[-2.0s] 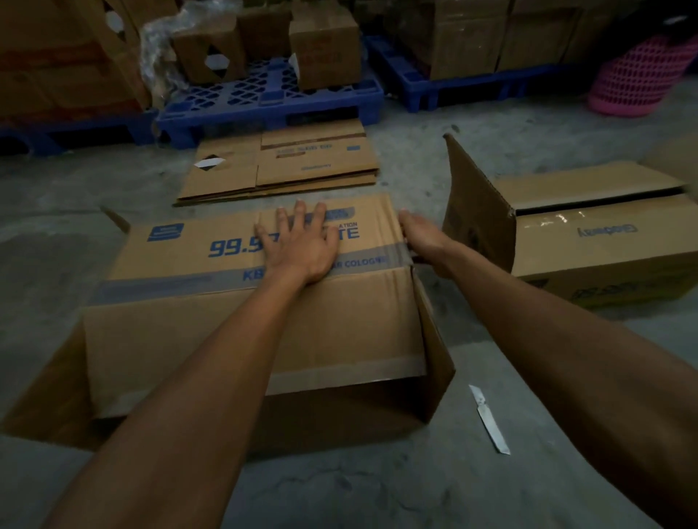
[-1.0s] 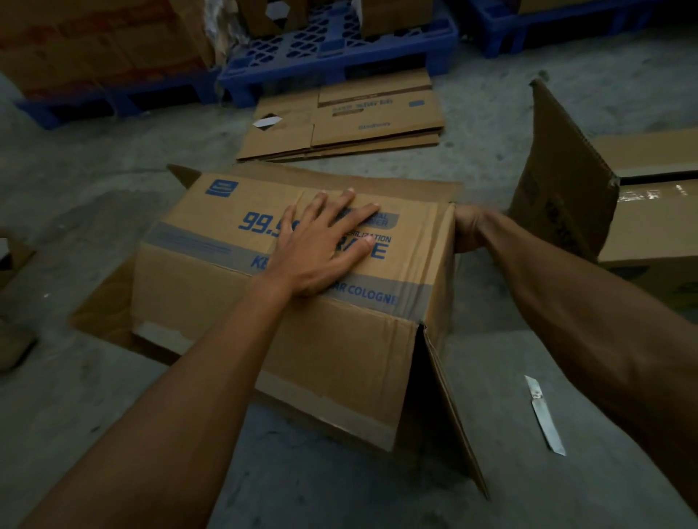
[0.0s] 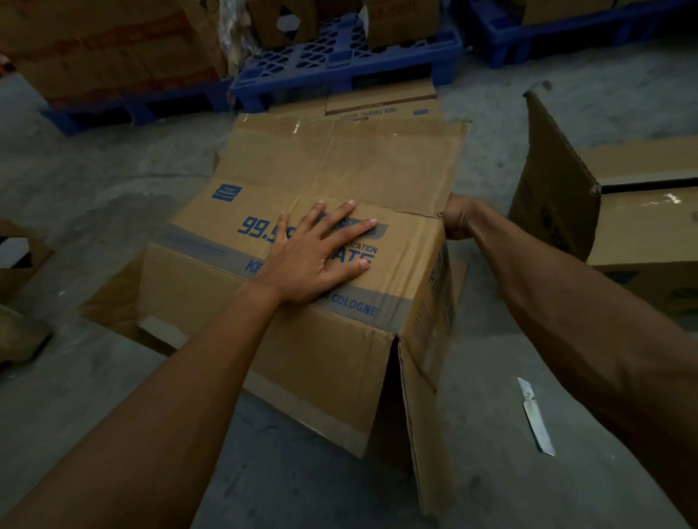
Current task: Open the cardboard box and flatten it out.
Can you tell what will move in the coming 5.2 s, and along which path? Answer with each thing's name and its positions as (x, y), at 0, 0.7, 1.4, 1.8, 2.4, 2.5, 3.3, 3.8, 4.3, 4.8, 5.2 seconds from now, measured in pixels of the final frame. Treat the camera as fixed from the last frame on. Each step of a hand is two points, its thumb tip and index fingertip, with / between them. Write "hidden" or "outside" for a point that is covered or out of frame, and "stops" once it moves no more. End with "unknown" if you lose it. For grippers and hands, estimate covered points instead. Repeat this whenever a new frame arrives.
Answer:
cardboard box with blue stripe (KB-2041): (297, 289) (302, 276) (306, 287) (301, 317) (313, 329) (306, 328) (306, 297) (315, 272) (322, 271) (328, 283) (320, 292)
left hand: (363, 261)/(371, 217) (368, 256)/(369, 215) (223, 227)/(200, 213) (281, 269)/(277, 257) (322, 340)/(319, 306) (322, 353)/(321, 315) (334, 409)/(359, 336) (364, 335)/(375, 307) (275, 328)/(245, 334) (274, 347)/(255, 363) (308, 351)/(311, 332)
right hand: (416, 232)/(407, 226) (463, 163)/(461, 181) (390, 207)/(400, 198) (331, 276)/(336, 258) (363, 336)/(372, 306) (377, 346)/(397, 321) (427, 313)/(423, 306) (413, 304)/(409, 311) (423, 304)/(425, 309) (424, 342)/(432, 344) (426, 362)/(438, 384)

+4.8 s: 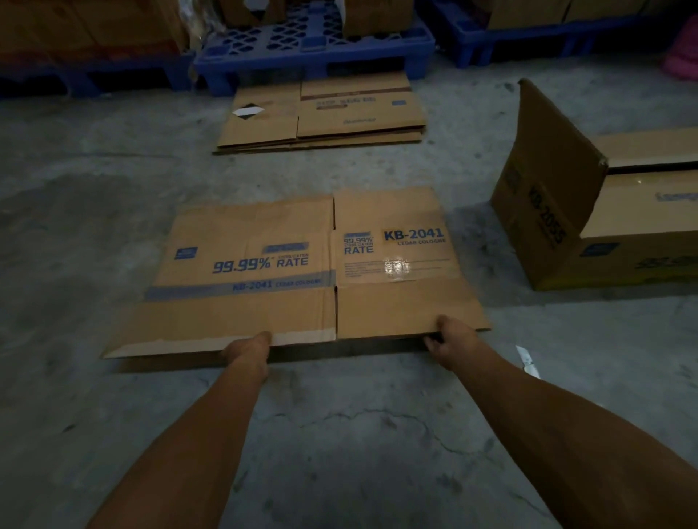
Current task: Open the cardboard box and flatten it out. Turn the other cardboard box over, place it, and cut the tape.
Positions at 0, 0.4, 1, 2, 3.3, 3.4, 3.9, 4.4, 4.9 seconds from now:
cardboard box with blue stripe (KB-2041): (308, 273) (311, 261) (374, 288) stops
cardboard box with yellow stripe (KB-2055): (611, 213) (611, 213) (611, 213) (551, 233) (404, 218) (408, 221) (410, 208) (434, 216) (414, 245)
left hand: (274, 332)/(251, 351) (313, 334)/(312, 315) (590, 246)/(532, 218) (506, 213)/(509, 220) (294, 177)/(307, 168) (293, 202)/(307, 197) (280, 191)/(308, 195) (367, 171)/(346, 177) (466, 242)/(454, 209)
right hand: (432, 318)/(436, 320) (433, 338)/(445, 357) (647, 261)/(647, 267) outside (676, 164)/(615, 190) (660, 196)/(611, 218) (638, 192)/(627, 195) (607, 186)/(623, 173) (557, 239)/(561, 225)

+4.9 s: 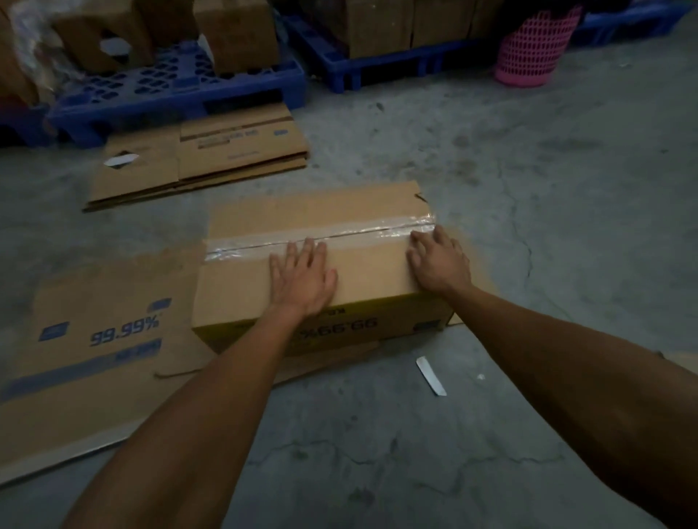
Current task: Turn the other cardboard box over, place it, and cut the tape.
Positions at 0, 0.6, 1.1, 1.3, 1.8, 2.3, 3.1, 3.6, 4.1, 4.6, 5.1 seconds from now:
cardboard box with yellow stripe (KB-2055): (322, 267) (329, 275) (328, 277) (326, 272) (338, 270) (342, 262) (340, 263) stops
white utility knife: (431, 376) (423, 366) (402, 345) (379, 312) (317, 252) hidden hidden hidden hidden hidden hidden
left hand: (333, 265)/(320, 237) (361, 264)/(349, 238) (329, 258)/(328, 232) (301, 258)/(293, 240) (252, 261)/(214, 249) (228, 267)/(214, 256) (219, 274)/(207, 263) (222, 274)/(206, 263) (247, 271)/(253, 247) (277, 269)/(268, 247) (346, 264)/(331, 241)
right hand: (411, 247)/(415, 233) (423, 373)/(431, 356) (401, 347)/(399, 348) (388, 316)/(382, 323) (321, 251)/(320, 253) (253, 231)/(241, 235) (218, 251)/(218, 248) (245, 247)/(242, 248) (301, 235)/(294, 239) (379, 227)/(371, 232) (381, 227)/(369, 231)

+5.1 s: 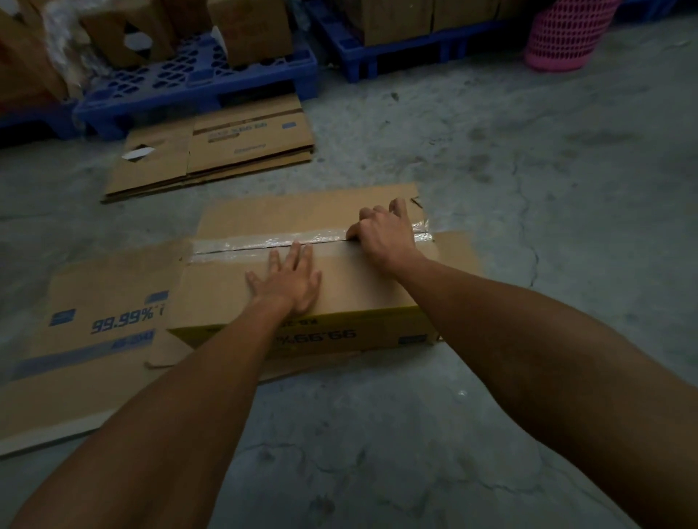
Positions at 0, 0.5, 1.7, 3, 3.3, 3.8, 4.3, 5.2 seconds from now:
white utility knife: hidden (415, 232) (445, 232) (436, 234) (442, 227) (442, 228) (436, 222) (440, 234)
left hand: (320, 267)/(308, 242) (336, 261)/(344, 235) (387, 254)/(400, 234) (384, 254)/(388, 232) (380, 254)/(386, 234) (377, 258)/(383, 233) (388, 258)/(392, 232) (413, 266)/(388, 237)
right hand: (358, 229)/(348, 233) (423, 222)/(411, 226) (446, 235)/(444, 229) (450, 228)/(437, 223) (464, 226)/(445, 216) (462, 226)/(447, 216) (439, 219)/(428, 222) (452, 226)/(440, 225)

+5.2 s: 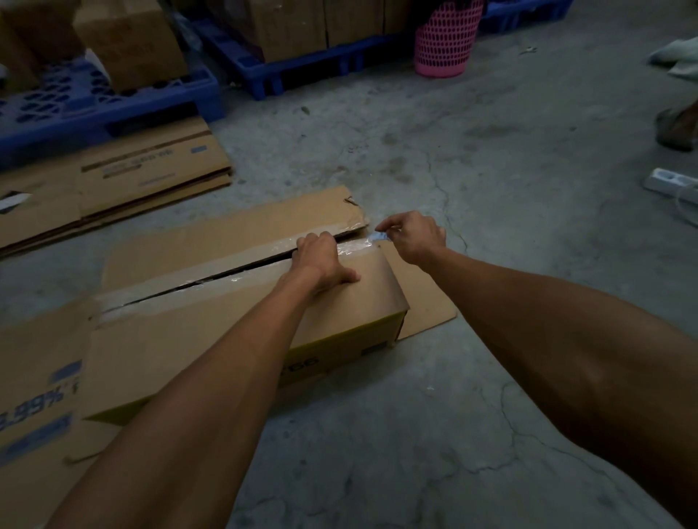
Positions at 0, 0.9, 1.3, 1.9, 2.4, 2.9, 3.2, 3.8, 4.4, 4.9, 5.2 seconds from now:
cardboard box with yellow stripe (KB-2055): (245, 300) (244, 299) (244, 300) (247, 306) (274, 304) (356, 298) (342, 291) (399, 274) (426, 267) (426, 263) (419, 247)
white utility knife: (380, 237) (391, 244) (382, 240) (353, 236) (342, 247) (410, 260) (426, 218) (421, 220) (428, 226) (438, 237) (445, 243)
left hand: (361, 272)/(330, 248) (363, 274)/(328, 247) (361, 276)/(329, 245) (282, 271)/(279, 260) (188, 286)/(121, 272) (267, 257)/(240, 240) (275, 257)/(249, 259) (348, 299)/(329, 256) (411, 327)/(413, 256) (415, 321)/(412, 255) (416, 300)/(398, 248)
right hand: (390, 226)/(378, 228) (403, 233)/(390, 234) (387, 238)/(378, 238) (354, 232)/(368, 240) (345, 244)/(369, 238) (424, 268)/(443, 266) (431, 223)/(440, 233) (430, 221)/(431, 228) (440, 229)/(431, 223) (434, 236)/(425, 229) (438, 236)/(437, 234)

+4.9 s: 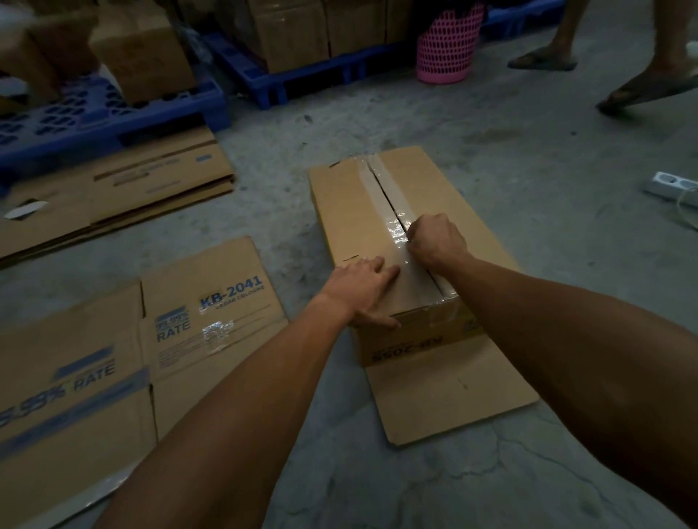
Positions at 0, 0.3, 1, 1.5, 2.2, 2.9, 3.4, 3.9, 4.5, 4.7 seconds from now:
cardboard box with yellow stripe (KB-2055): (409, 267) (404, 251) (401, 242) (399, 242) (398, 242) (399, 244) (397, 240) (397, 243) (388, 242) (385, 240)
white utility knife: (422, 241) (428, 248) (443, 264) (467, 282) (458, 274) (442, 274) (419, 288) (477, 271) (457, 232) (460, 235)
left hand: (398, 325)/(397, 260) (399, 304)/(384, 252) (398, 285)/(377, 239) (399, 272)/(378, 243) (397, 274)/(378, 243) (398, 273)/(379, 244) (397, 274)/(379, 245) (400, 270)/(421, 236) (393, 224)/(378, 230) (350, 199)/(334, 210)
right hand: (418, 241)/(411, 234) (422, 241)/(422, 239) (443, 269)/(447, 263) (471, 272)/(461, 272) (461, 265)/(453, 267) (445, 270)/(436, 273) (428, 285)/(421, 285) (479, 266)/(473, 267) (456, 226)/(452, 224) (464, 231)/(461, 228)

